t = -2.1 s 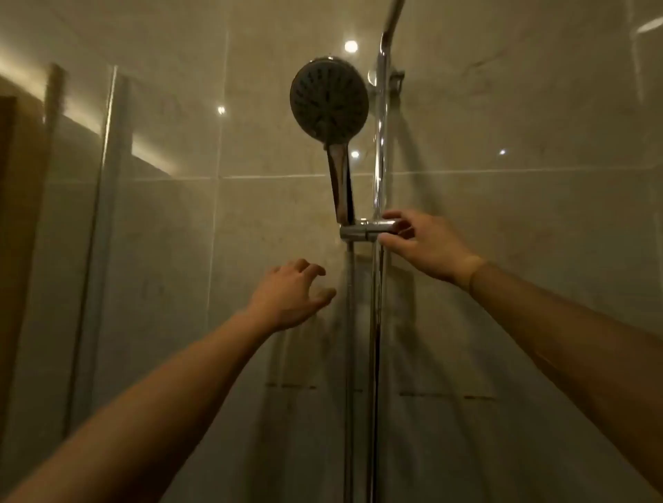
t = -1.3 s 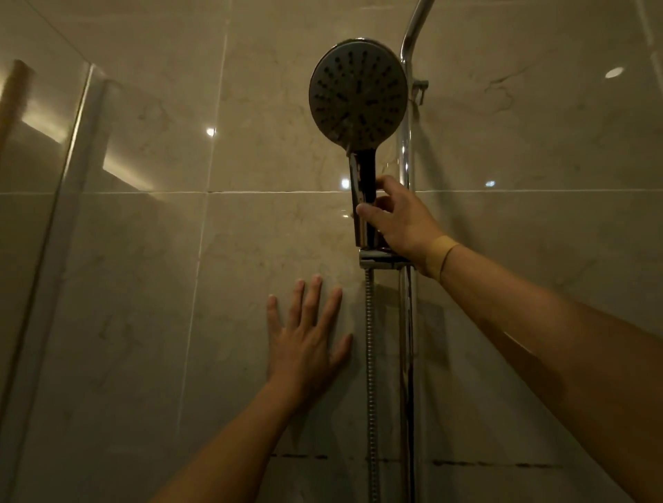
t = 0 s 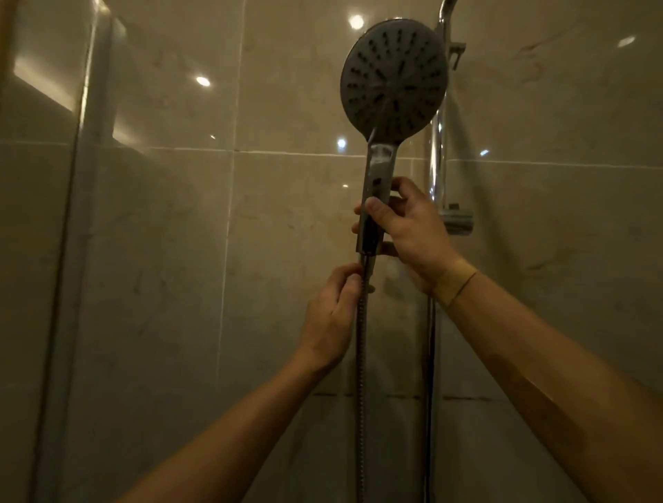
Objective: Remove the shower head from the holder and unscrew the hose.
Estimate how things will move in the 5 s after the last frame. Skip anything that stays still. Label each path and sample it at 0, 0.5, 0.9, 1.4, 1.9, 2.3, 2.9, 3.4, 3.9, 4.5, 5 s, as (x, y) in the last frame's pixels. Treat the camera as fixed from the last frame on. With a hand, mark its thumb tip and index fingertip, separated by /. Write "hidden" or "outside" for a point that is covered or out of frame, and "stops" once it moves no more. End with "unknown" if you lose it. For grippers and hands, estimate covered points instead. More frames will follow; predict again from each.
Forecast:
chrome handheld shower head: (392, 104) (640, 393) outside outside outside outside outside outside outside outside outside
flexible metal shower hose: (360, 384) outside outside outside outside outside outside outside outside outside outside
left hand: (359, 277)/(370, 270) outside outside outside outside outside outside outside outside outside outside
right hand: (372, 201)/(370, 190) (552, 474)/(538, 455) outside outside outside outside outside outside outside outside outside

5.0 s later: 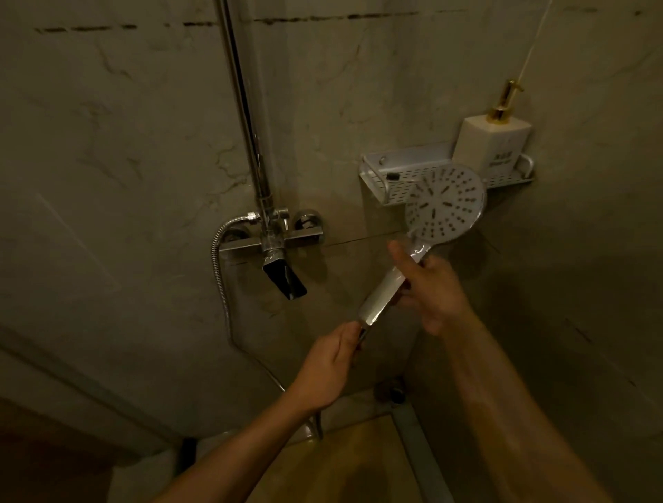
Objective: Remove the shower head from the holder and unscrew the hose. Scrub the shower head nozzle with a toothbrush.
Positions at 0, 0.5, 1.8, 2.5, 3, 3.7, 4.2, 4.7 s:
chrome handheld shower head: (437, 217) (454, 221) (385, 53) outside outside outside (487, 247) (522, 325)
flexible metal shower hose: (234, 345) (233, 346) (220, 120) outside outside (264, 213) stops
white toothbrush with dark bristles: (405, 179) (405, 179) (405, 179) (405, 179) (405, 179) (405, 179) (405, 179) (462, 180)
left hand: (355, 322)/(363, 350) (352, 320)/(362, 349) outside unknown
right hand: (393, 242)/(387, 246) (396, 233)/(393, 253) (341, 107)/(341, 100) outside outside (366, 49)/(358, 61) (457, 270)/(463, 274) (519, 337)/(504, 345)

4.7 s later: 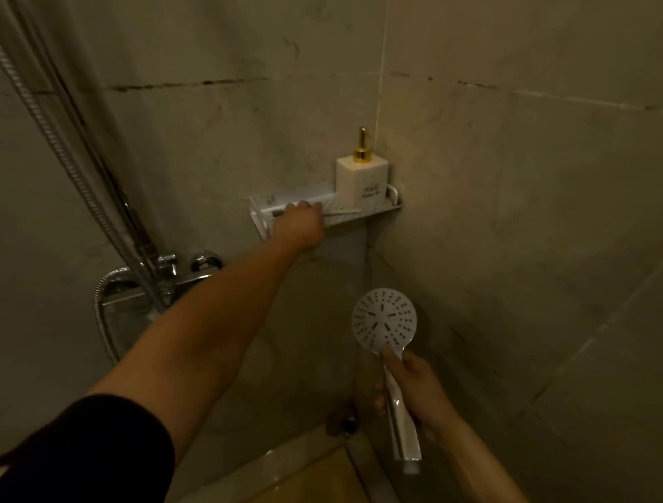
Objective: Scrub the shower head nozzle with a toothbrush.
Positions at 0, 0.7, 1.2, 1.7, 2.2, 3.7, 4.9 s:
chrome handheld shower head: (386, 335) (376, 346) (296, 369) (245, 387) (235, 392) (237, 359) (230, 374)
white toothbrush with dark bristles: (325, 213) (329, 210) (233, 382) (200, 394) (202, 401) (206, 373) (157, 391)
left hand: (319, 218)/(317, 208) (318, 209)/(319, 205) (237, 394)/(237, 379) (207, 405)/(215, 400) (204, 413)/(208, 412) (205, 395)/(214, 386) (160, 410)/(164, 410)
right hand: (382, 347)/(377, 356) (372, 373)/(366, 358) (294, 394)/(286, 387) (247, 405)/(243, 418) (240, 407)/(238, 421) (240, 386)/(232, 387) (234, 400)/(227, 399)

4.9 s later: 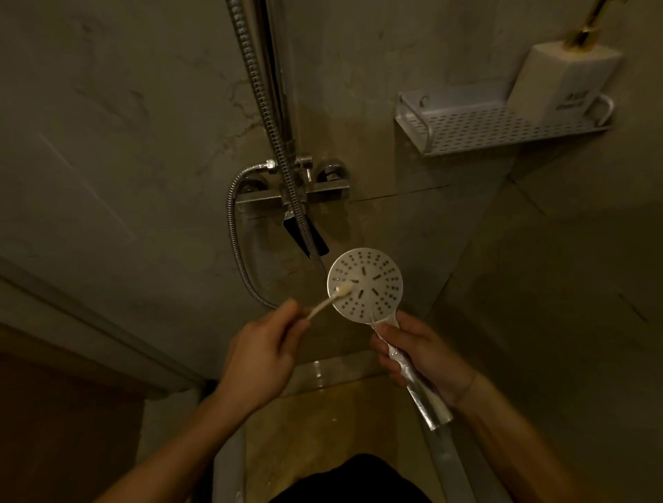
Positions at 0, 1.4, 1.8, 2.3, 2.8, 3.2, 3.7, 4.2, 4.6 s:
chrome handheld shower head: (372, 301) (374, 321) (362, 333) (358, 335) (361, 336) (365, 327) (366, 337) (377, 330) (377, 331)
white toothbrush with dark bristles: (319, 307) (316, 305) (327, 292) (305, 289) (318, 306) (326, 313) (332, 325) (353, 355) (341, 330)
left hand: (311, 324)/(311, 323) (302, 317)/(304, 320) (317, 301)/(317, 303) (296, 298)/(297, 298) (308, 315)/(309, 313) (318, 326)/(315, 328) (325, 337)/(324, 336) (343, 367)/(338, 359) (331, 346)/(325, 346)
right hand: (375, 328)/(368, 326) (380, 346)/(368, 332) (372, 354)/(360, 334) (369, 359)/(354, 336) (367, 357)/(355, 342) (368, 354)/(359, 348) (369, 360)/(361, 355) (379, 358)/(368, 350) (380, 359)/(369, 349)

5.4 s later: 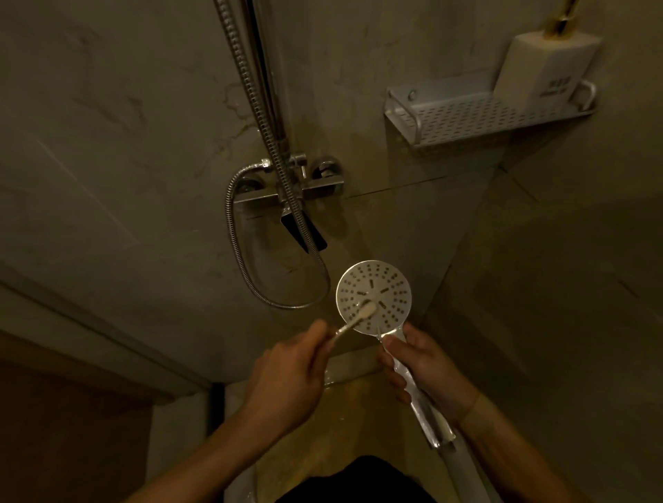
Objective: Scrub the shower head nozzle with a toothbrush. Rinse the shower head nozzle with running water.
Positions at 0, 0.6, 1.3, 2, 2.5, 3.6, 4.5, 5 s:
chrome handheld shower head: (380, 312) (363, 319) (347, 324) (433, 286) (500, 240) (511, 225) (395, 154) outside
white toothbrush with dark bristles: (343, 330) (317, 300) (307, 312) (393, 304) (456, 147) (481, 112) (474, 112) (474, 112)
left hand: (337, 344)/(332, 347) (311, 308)/(309, 308) (295, 322)/(292, 328) (388, 310)/(380, 312) (447, 163)/(449, 149) (478, 109)/(465, 109) (278, 86)/(281, 81) outside
right hand: (381, 339)/(370, 330) (366, 346)/(354, 338) (348, 351)/(340, 346) (433, 312)/(425, 308) (501, 262)/(488, 254) (506, 248)/(494, 239) (389, 180)/(379, 169) outside

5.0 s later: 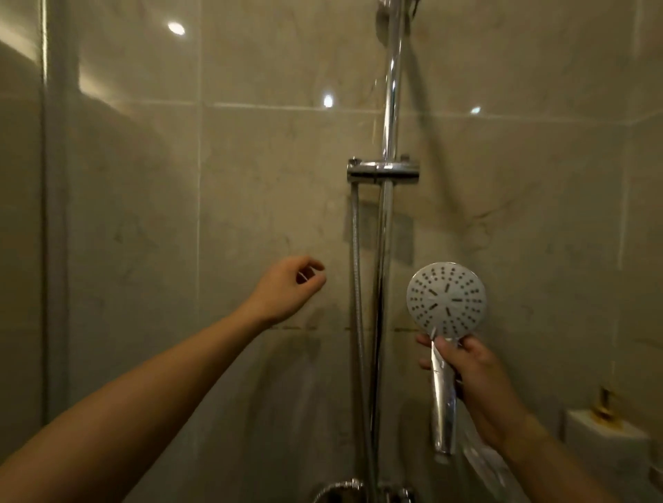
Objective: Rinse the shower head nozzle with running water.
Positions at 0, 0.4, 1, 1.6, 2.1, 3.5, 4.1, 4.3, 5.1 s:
chrome handheld shower head: (446, 316) (451, 272) (477, 277) (485, 328) outside outside outside outside outside
flexible metal shower hose: (358, 332) (358, 314) (354, 311) (320, 388) outside outside outside outside outside
left hand: (327, 273)/(326, 267) (358, 206)/(359, 204) (350, 187)/(352, 184) (312, 237)/(325, 233) (355, 496)/(366, 498) outside outside outside outside
right hand: (436, 337)/(428, 328) (439, 293)/(432, 288) (467, 299)/(458, 293) (475, 347)/(467, 335) outside outside outside outside outside

